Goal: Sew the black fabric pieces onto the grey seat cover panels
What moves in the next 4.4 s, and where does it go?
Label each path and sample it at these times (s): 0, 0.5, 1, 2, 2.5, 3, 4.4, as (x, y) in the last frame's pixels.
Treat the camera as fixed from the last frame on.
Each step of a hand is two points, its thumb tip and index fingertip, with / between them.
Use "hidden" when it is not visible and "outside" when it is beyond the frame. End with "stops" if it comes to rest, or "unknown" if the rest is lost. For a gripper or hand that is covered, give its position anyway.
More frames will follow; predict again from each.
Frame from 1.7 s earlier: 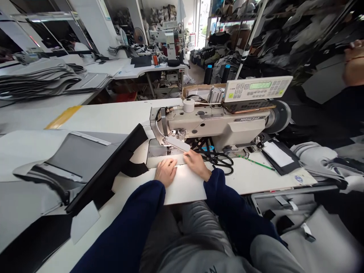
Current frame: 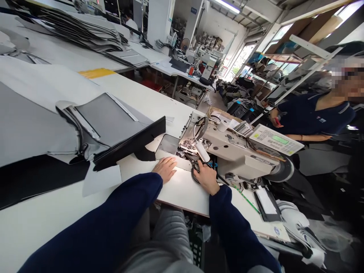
black-handled scissors: (193, 166) (193, 166) (194, 166) (192, 168) (195, 167) (194, 168) (208, 177)
left hand: (175, 169)/(177, 164) (175, 169)/(177, 164) (175, 169)/(177, 164) (174, 169)/(176, 164) (171, 164)/(173, 163) (169, 163)/(172, 157) (172, 168)/(177, 160)

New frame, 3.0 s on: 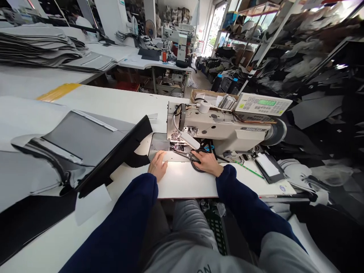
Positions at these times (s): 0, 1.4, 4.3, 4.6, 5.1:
black-handled scissors: (191, 158) (207, 162) stops
left hand: (165, 161)/(167, 154) (169, 165)/(172, 156) (225, 190)/(230, 186) (231, 190)/(236, 186) (255, 211)/(254, 206)

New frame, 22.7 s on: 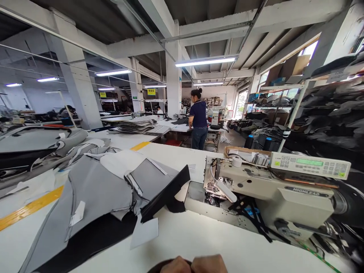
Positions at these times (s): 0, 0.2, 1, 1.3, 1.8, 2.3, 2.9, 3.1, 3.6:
bobbin wound with black thread: hidden (183, 263) outside outside outside outside outside outside outside

